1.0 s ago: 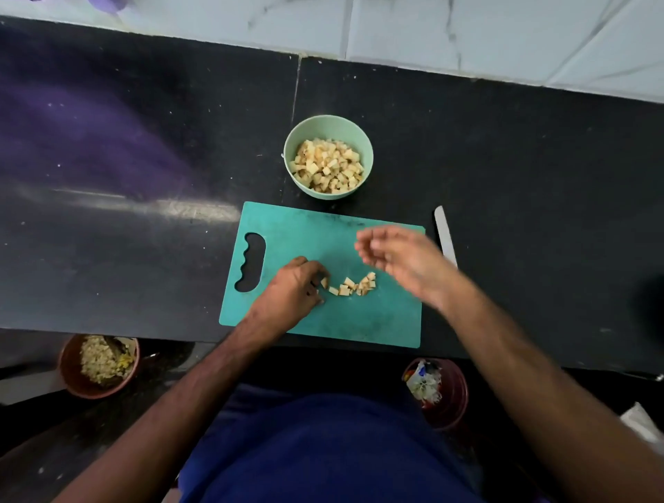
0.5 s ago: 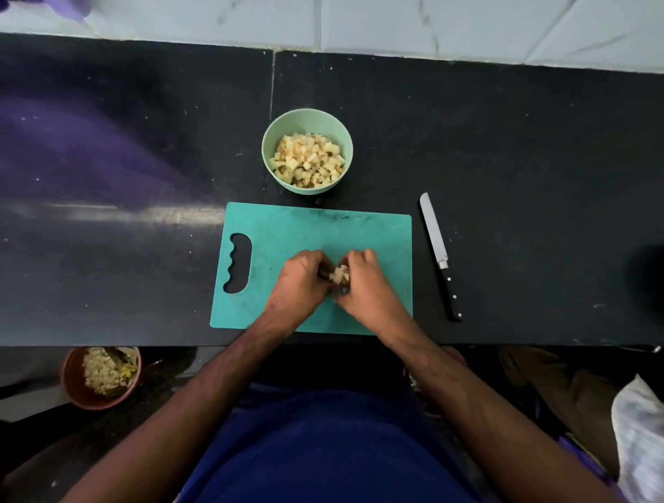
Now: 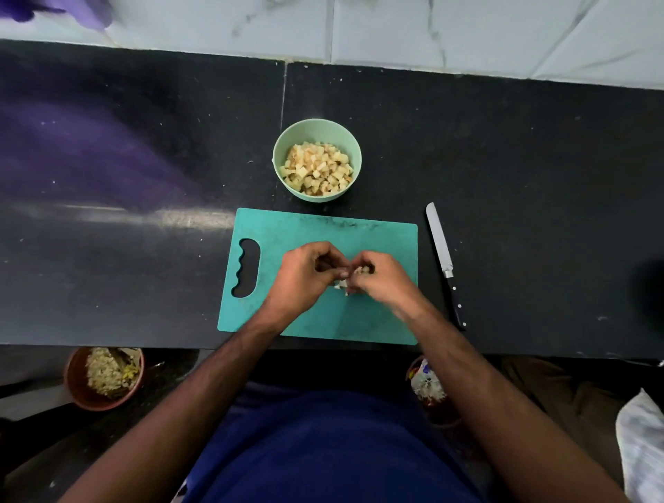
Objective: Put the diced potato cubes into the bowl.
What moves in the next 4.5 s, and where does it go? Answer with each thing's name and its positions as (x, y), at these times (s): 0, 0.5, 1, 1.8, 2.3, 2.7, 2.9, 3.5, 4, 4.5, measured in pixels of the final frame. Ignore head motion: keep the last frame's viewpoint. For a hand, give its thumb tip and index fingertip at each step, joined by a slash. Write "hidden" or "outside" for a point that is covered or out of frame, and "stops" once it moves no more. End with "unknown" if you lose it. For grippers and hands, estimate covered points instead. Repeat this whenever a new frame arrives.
handful of diced potato cubes: (353, 272) (315, 149) hidden hidden hidden hidden hidden hidden hidden hidden
small clump of diced potato cubes: (341, 285) (341, 285) (341, 285) (342, 287) (386, 282) (369, 282) (363, 253) (337, 139) hidden hidden
left hand: (344, 277)/(343, 269) (290, 170)/(304, 140) (320, 300)/(325, 277) (328, 293)/(328, 287) (334, 288)/(335, 281) (331, 282)/(329, 281) (326, 287)/(328, 284) (320, 290)/(325, 290) (311, 287)/(314, 287) (292, 188)/(290, 184)
right hand: (349, 285)/(348, 276) (326, 140)/(319, 131) (357, 308)/(355, 281) (356, 288)/(354, 283) (378, 272)/(382, 273) (361, 283)/(364, 282) (355, 290)/(360, 285) (326, 149)/(320, 148) (322, 172)/(318, 158) (353, 161)/(342, 158)

